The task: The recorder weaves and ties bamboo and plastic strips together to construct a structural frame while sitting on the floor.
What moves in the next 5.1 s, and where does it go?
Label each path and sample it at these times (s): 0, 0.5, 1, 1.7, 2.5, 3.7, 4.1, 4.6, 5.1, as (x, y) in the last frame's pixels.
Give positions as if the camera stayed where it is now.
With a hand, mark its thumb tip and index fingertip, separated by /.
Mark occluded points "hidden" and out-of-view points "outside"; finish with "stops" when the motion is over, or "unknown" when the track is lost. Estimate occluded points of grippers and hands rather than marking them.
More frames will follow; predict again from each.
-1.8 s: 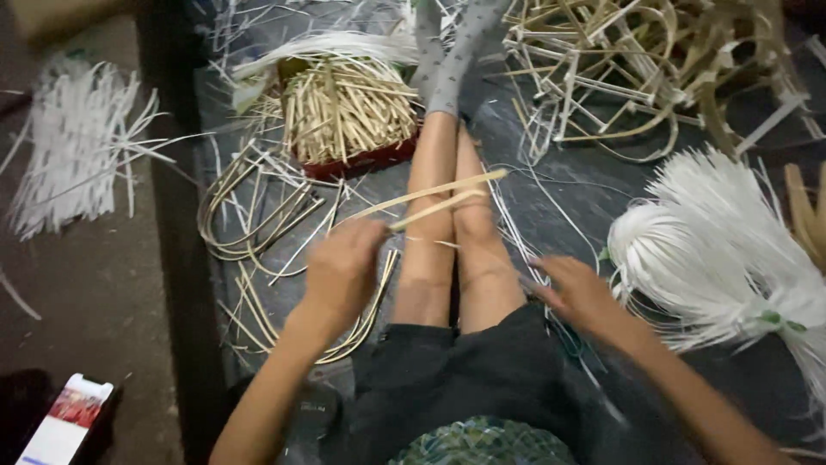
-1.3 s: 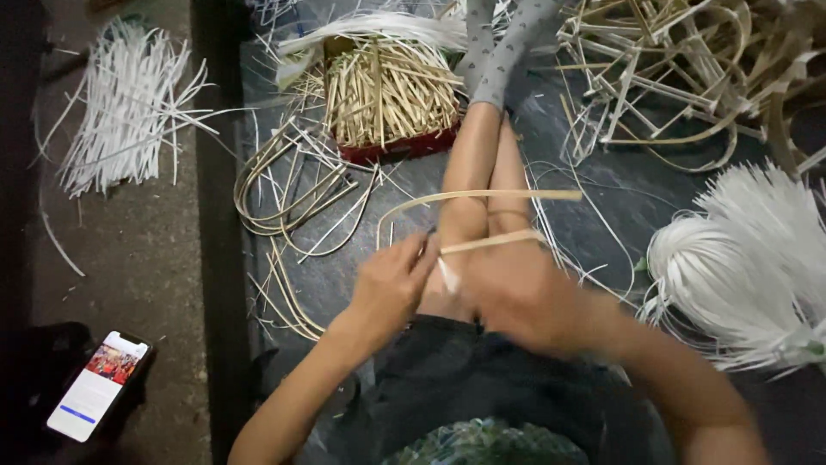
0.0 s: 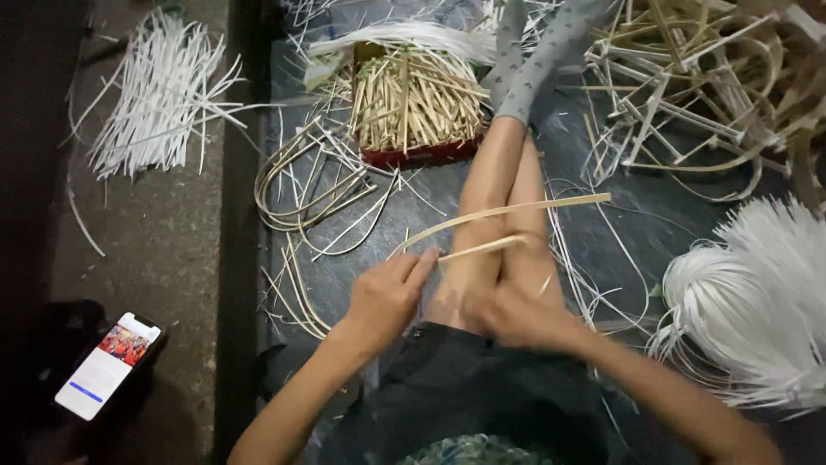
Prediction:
bent bamboo frame with white-wrapped crossbar: (445, 230) (432, 227) (435, 222) (424, 227) (432, 216) (439, 228) stops
white plastic binding strip: (445, 284) (450, 282) (461, 293) (464, 235) (456, 290) (460, 283) (523, 236) (509, 257) (465, 306)
left hand: (422, 284)/(435, 253) (427, 291)/(436, 269) (460, 286)/(455, 261) (443, 289)/(443, 272) (428, 278)/(438, 248) (440, 275)/(450, 254) (435, 282)/(448, 260) stops
right hand: (473, 252)/(469, 228) (476, 302)/(467, 294) (480, 318)/(486, 310) (487, 199)/(488, 213) (479, 338)/(472, 344) (467, 308)/(460, 299) (482, 280)/(475, 273) (479, 305)/(474, 308) (485, 330)/(477, 332)

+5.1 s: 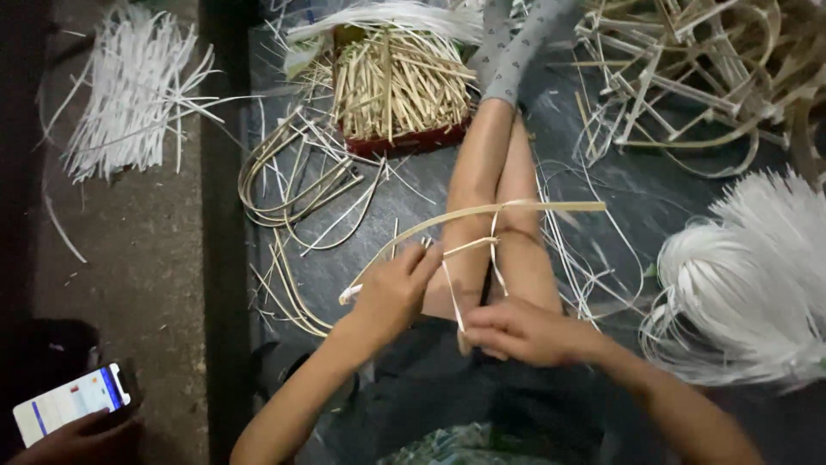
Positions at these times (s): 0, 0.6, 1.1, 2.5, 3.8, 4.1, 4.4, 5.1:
bent bamboo frame with white-wrapped crossbar: (426, 226) (412, 226) (411, 231) (417, 238) (400, 237) (416, 245) (407, 242) (393, 244)
white plastic binding strip: (456, 300) (469, 242) (474, 232) (454, 272) (467, 253) (457, 318) (458, 278) (459, 298)
left hand: (425, 275)/(439, 249) (446, 291)/(457, 267) (449, 296)/(455, 277) (439, 290)/(443, 268) (446, 305)/(452, 284) (429, 290)/(439, 264) (440, 297)/(445, 274) (430, 292)/(436, 277)
right hand: (476, 323)/(469, 325) (486, 233)/(475, 241) (488, 203)/(476, 220) (471, 270)/(467, 270) (492, 212)/(477, 223) (477, 356)/(482, 376) (479, 254)/(470, 262) (475, 310)/(461, 299)

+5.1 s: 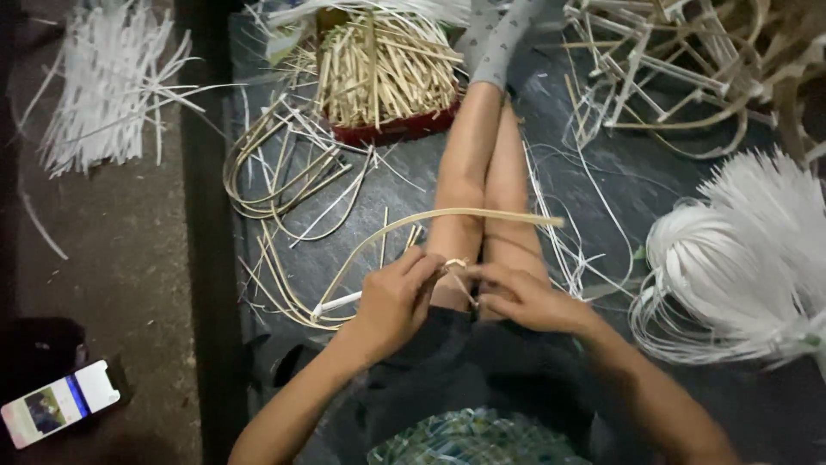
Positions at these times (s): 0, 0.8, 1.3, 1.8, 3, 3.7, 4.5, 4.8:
bent bamboo frame with white-wrapped crossbar: (400, 230) (408, 226) (395, 227) (399, 223) (429, 235) (456, 298) (431, 360) (411, 360)
white plastic binding strip: (465, 287) (461, 295) (463, 296) (471, 320) (529, 332) (595, 320) (550, 339) (524, 325)
left hand: (436, 280)/(443, 265) (436, 293)/(448, 266) (439, 299)/(448, 279) (452, 299)/(456, 287) (476, 298)/(485, 297) (554, 295)/(569, 271) (493, 258)/(506, 248) (466, 273)/(473, 267)
right hand: (480, 300)/(465, 288) (481, 322)/(473, 336) (480, 320)/(471, 325) (483, 346)/(502, 367) (540, 333)/(531, 306) (578, 281)/(577, 268) (523, 308)/(519, 291) (498, 288)/(493, 278)

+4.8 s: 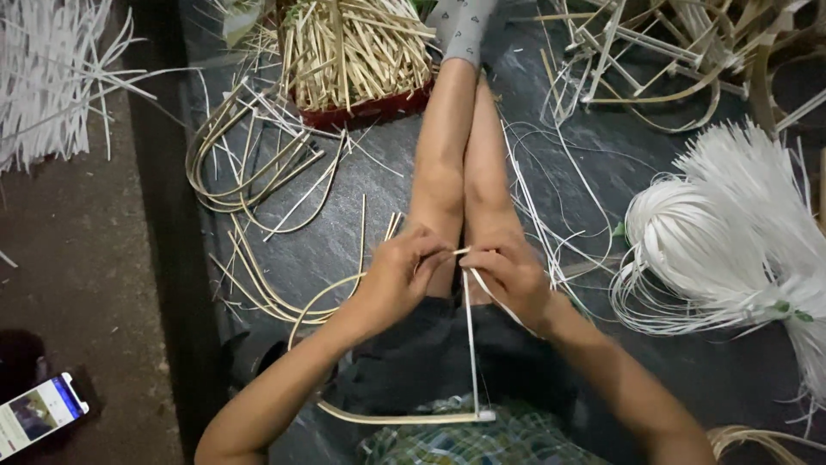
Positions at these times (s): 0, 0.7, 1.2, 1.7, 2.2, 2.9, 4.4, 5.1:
bent bamboo frame with white-wrapped crossbar: (387, 349) (385, 379) (386, 380) (386, 385) (387, 386) (387, 389) (382, 383) (390, 374)
white plastic binding strip: (501, 304) (511, 297) (509, 297) (518, 296) (523, 259) (477, 279) (483, 279) (487, 256)
left hand: (439, 255)/(446, 248) (481, 319)/(452, 296) (476, 318)/(456, 303) (456, 315)/(466, 298) (456, 323)/(473, 299) (456, 333)/(471, 309) (442, 321)/(461, 299) (442, 260)/(452, 251)
right hand: (473, 267)/(467, 258) (468, 282)/(462, 282) (466, 284)/(464, 284) (475, 278)/(477, 285) (554, 242)/(559, 247) (486, 270)/(481, 288) (494, 263)/(499, 287) (511, 276)/(506, 249)

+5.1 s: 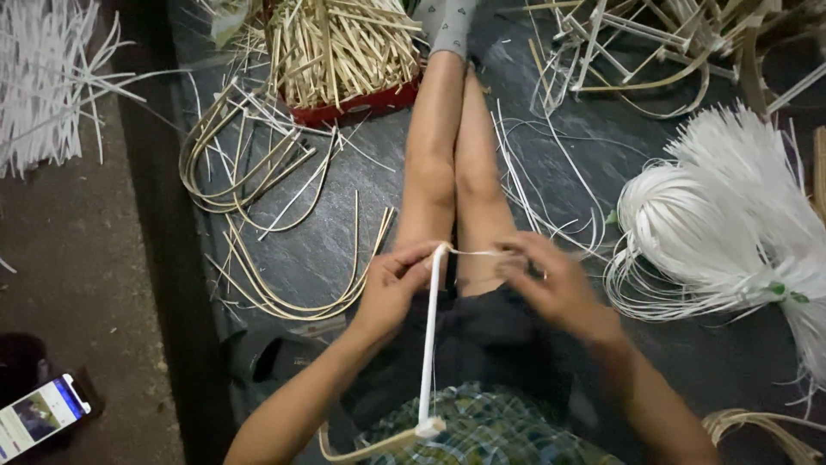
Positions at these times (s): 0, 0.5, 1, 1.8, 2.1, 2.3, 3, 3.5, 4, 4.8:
bent bamboo frame with white-wrapped crossbar: (387, 375) (402, 375) (350, 292) (386, 372) (390, 375) (389, 374) (405, 363) (384, 315) (388, 393) (446, 429)
white plastic binding strip: (480, 253) (460, 262) (528, 266) (504, 330) (506, 330) (506, 330) (479, 292) (457, 229) (459, 267) (444, 287)
left hand: (436, 260)/(446, 250) (435, 269)/(447, 252) (336, 222)/(335, 210) (426, 266)/(433, 256) (430, 269)/(438, 258) (432, 270)/(440, 259) (450, 262)/(462, 257) (431, 240)/(443, 234) (446, 286)/(460, 270) (510, 357)/(526, 355)
right hand: (504, 272)/(499, 246) (467, 267)/(455, 262) (630, 325)/(587, 319) (456, 267)/(450, 246) (456, 265)/(455, 247) (458, 268)/(457, 252) (460, 256)/(451, 252) (503, 227)/(487, 198) (501, 287)/(501, 297) (406, 251)/(409, 253)

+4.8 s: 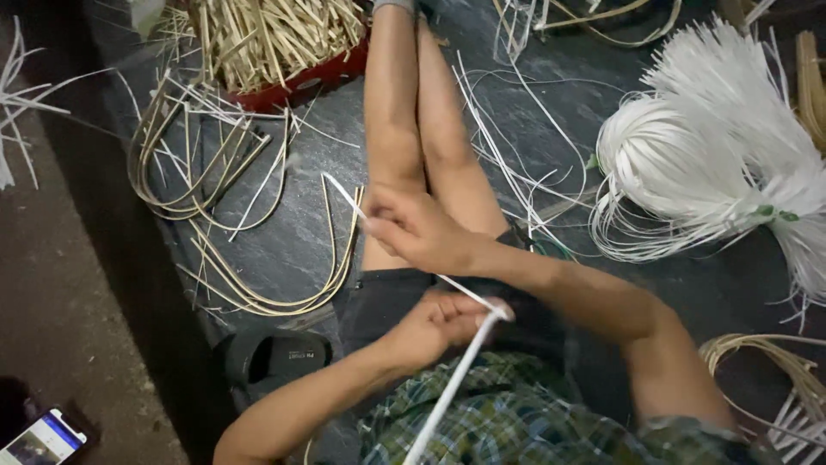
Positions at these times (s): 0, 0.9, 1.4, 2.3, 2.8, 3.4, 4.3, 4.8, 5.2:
bent bamboo frame with white-wrapped crossbar: (432, 407) (198, 144) (247, 149) (354, 160) (202, 120) (194, 154) stops
white plastic binding strip: (419, 261) (325, 231) (403, 144) (464, 211) (405, 201) stops
green-handled scissors: (542, 239) (542, 239) (542, 239) (485, 320) (513, 278) (541, 249) hidden hidden hidden
U-shaped bamboo strip: (277, 302) (277, 302) (277, 302) (277, 302) (277, 302) (279, 307) (205, 254) (245, 249) (247, 247)
left hand: (490, 324)/(507, 319) (246, 159)/(264, 171) (306, 158)/(304, 131) (421, 263)/(429, 248) (320, 207)/(318, 192) (323, 213)/(315, 205) (296, 218)/(289, 193) (327, 208)/(316, 199) (318, 209)/(313, 190)
right hand: (366, 234)/(371, 234) (454, 245)/(451, 239) (551, 283)/(558, 264) (460, 319)/(446, 315) (503, 262)/(492, 268) (536, 259)/(544, 249) (356, 124)/(355, 119) (310, 70)/(314, 64) (301, 50)/(305, 47)

